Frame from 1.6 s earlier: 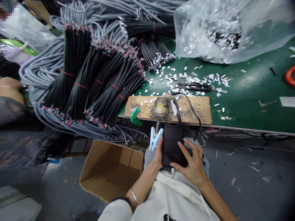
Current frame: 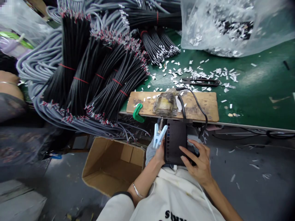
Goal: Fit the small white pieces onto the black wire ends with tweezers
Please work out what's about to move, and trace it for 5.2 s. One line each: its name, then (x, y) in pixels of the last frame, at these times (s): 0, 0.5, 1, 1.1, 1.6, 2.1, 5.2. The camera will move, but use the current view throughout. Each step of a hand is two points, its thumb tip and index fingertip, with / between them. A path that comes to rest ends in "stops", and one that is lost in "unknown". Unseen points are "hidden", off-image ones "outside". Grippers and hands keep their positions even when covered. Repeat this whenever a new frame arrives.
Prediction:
left hand: (165, 132)/(175, 131) (166, 133)/(176, 132) (169, 132)/(177, 131) (169, 132)/(179, 132) (168, 131)/(178, 131) (168, 130)/(174, 128) (170, 121)/(177, 120)
right hand: (184, 154)/(180, 147) (190, 155)/(186, 148) (190, 155)/(186, 149) (189, 154)/(185, 147) (188, 151)/(191, 140) (183, 151)/(186, 137) (180, 145)/(185, 131)

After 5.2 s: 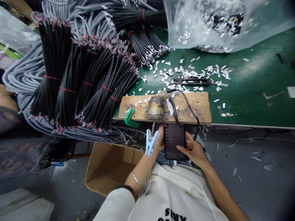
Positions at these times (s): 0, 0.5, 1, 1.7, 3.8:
right hand: (178, 146)/(182, 131) (180, 143)/(181, 133) (184, 146)/(186, 133) (182, 155)/(178, 149) (178, 155)/(179, 141)

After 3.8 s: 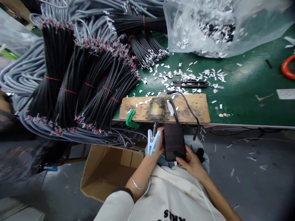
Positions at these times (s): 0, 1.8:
black smartphone: (174, 142) (151, 145)
right hand: (178, 156)/(179, 142) (152, 208)/(151, 208)

